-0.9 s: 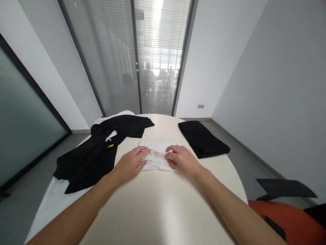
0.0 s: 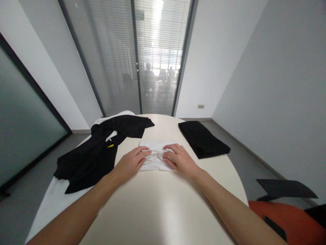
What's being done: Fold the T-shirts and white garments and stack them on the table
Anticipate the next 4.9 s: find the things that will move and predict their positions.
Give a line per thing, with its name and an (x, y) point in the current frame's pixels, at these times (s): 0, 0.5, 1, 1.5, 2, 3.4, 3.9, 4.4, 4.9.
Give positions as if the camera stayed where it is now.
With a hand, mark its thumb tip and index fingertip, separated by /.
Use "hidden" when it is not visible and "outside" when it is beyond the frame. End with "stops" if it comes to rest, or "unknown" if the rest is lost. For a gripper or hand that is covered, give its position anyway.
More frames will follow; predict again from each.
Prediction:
small folded white garment: (157, 156) (157, 156) (156, 156) (155, 156) (151, 155) (151, 153) (151, 153) (152, 154) (156, 156)
left hand: (144, 158)/(152, 153) (143, 158)/(148, 155) (146, 159)/(150, 158) (149, 156)/(151, 154) (139, 153)/(147, 149) (142, 152)/(143, 150) (142, 151)/(145, 149) (142, 151)/(146, 148) (146, 159)/(149, 153)
right hand: (165, 160)/(164, 158) (164, 160)/(164, 160) (163, 161)/(161, 160) (160, 160)/(159, 157) (151, 161)/(152, 161) (157, 162)/(152, 158) (157, 159)/(150, 155) (160, 162)/(154, 156) (161, 162)/(160, 155)

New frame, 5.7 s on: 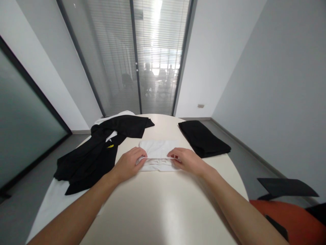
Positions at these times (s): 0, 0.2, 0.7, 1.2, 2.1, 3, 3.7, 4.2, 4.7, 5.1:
left hand: (146, 158)/(146, 160) (144, 155)/(145, 155) (145, 161)/(146, 163) (143, 156)/(145, 158) (145, 161)/(148, 162) (143, 168)/(144, 171) (146, 166)/(146, 150) (148, 155)/(148, 142) (142, 149)/(137, 145) (140, 154)/(137, 156)
right hand: (174, 159)/(169, 157) (177, 154)/(172, 156) (171, 160)/(171, 160) (172, 154)/(167, 156) (171, 160)/(163, 158) (172, 160)/(168, 159) (167, 162)/(162, 155) (168, 150)/(165, 141) (173, 148)/(176, 140) (174, 145)/(175, 141)

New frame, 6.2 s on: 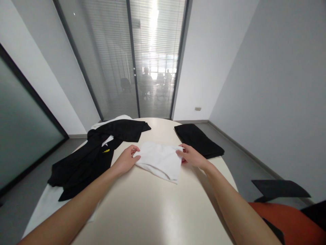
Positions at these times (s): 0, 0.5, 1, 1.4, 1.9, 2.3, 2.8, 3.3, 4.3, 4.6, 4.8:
small folded white garment: (159, 161) (185, 132) (198, 134) (196, 134) (192, 133) (194, 135) stops
black T-shirt with grey logo: (97, 143) (97, 143) (97, 143) (97, 143) (97, 143) (97, 143) (97, 142) (102, 142) (135, 154) (144, 160) (149, 160)
left hand: (140, 156)/(139, 152) (163, 126)/(168, 124) (181, 133)/(182, 127) (174, 148)/(174, 141) (157, 149)/(157, 144) (156, 149)/(157, 144) (148, 145)/(145, 141) (149, 142)/(153, 141) (148, 129)/(149, 131) (149, 153)/(149, 135) (142, 156)/(145, 149)
right hand: (176, 151)/(176, 151) (202, 131)/(202, 131) (208, 140)/(214, 137) (206, 135)/(213, 135) (195, 127)/(198, 128) (193, 126)/(196, 121) (168, 136)/(170, 133) (161, 147)/(160, 135) (155, 144)/(154, 125) (170, 129)/(166, 124) (177, 136)/(175, 123)

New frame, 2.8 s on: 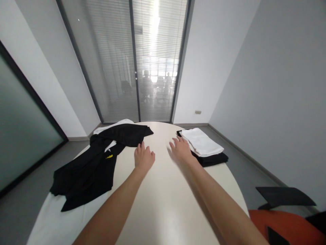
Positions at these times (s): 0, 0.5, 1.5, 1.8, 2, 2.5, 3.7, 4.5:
black T-shirt with grey logo: (99, 148) (105, 148) (139, 160) (148, 167) (152, 167) (151, 163) (163, 157) (166, 158)
left hand: (152, 152)/(149, 147) (153, 149)/(157, 148) (153, 137)/(154, 138) (155, 161)/(154, 142) (147, 164)/(149, 156) (155, 140)/(152, 136) (153, 147)/(152, 147) (162, 161)/(154, 159)
right hand: (172, 143)/(174, 139) (165, 154)/(164, 142) (161, 153)/(159, 132) (175, 137)/(171, 131) (181, 143)/(180, 129) (160, 150)/(160, 143) (188, 142)/(188, 140) (176, 148)/(184, 146)

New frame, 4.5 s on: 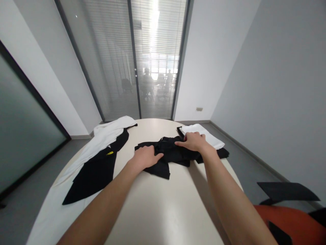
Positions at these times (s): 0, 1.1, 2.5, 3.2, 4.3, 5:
black T-shirt with grey logo: (166, 153) (167, 152) (163, 153) (163, 152) (161, 147) (157, 150)
left hand: (161, 156)/(154, 155) (149, 149)/(152, 147) (138, 149)/(135, 142) unknown
right hand: (176, 143)/(184, 141) (177, 147)/(180, 143) (178, 133)/(177, 130) (173, 157)/(173, 141) (175, 154)/(166, 152) (170, 149)/(174, 148)

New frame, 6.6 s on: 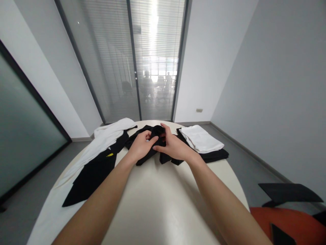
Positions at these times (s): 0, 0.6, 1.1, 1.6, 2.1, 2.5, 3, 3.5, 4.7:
black T-shirt with grey logo: (157, 143) (161, 135) (160, 165) (163, 180) (163, 177) (163, 179) (164, 184) (160, 190) (156, 185)
left hand: (159, 137)/(155, 138) (135, 122)/(137, 122) (157, 160)/(144, 170) (145, 158)/(143, 150) (140, 159)/(136, 148) (152, 165)/(150, 146) (154, 191)/(163, 154) (169, 205)/(175, 185) (134, 146)/(129, 138)
right hand: (156, 148)/(161, 123) (185, 121)/(177, 117) (171, 153)/(166, 154) (175, 161)/(175, 153) (172, 160)/(169, 146) (184, 162)/(172, 154) (185, 153)/(185, 149) (196, 123)/(192, 123) (147, 163)/(154, 148)

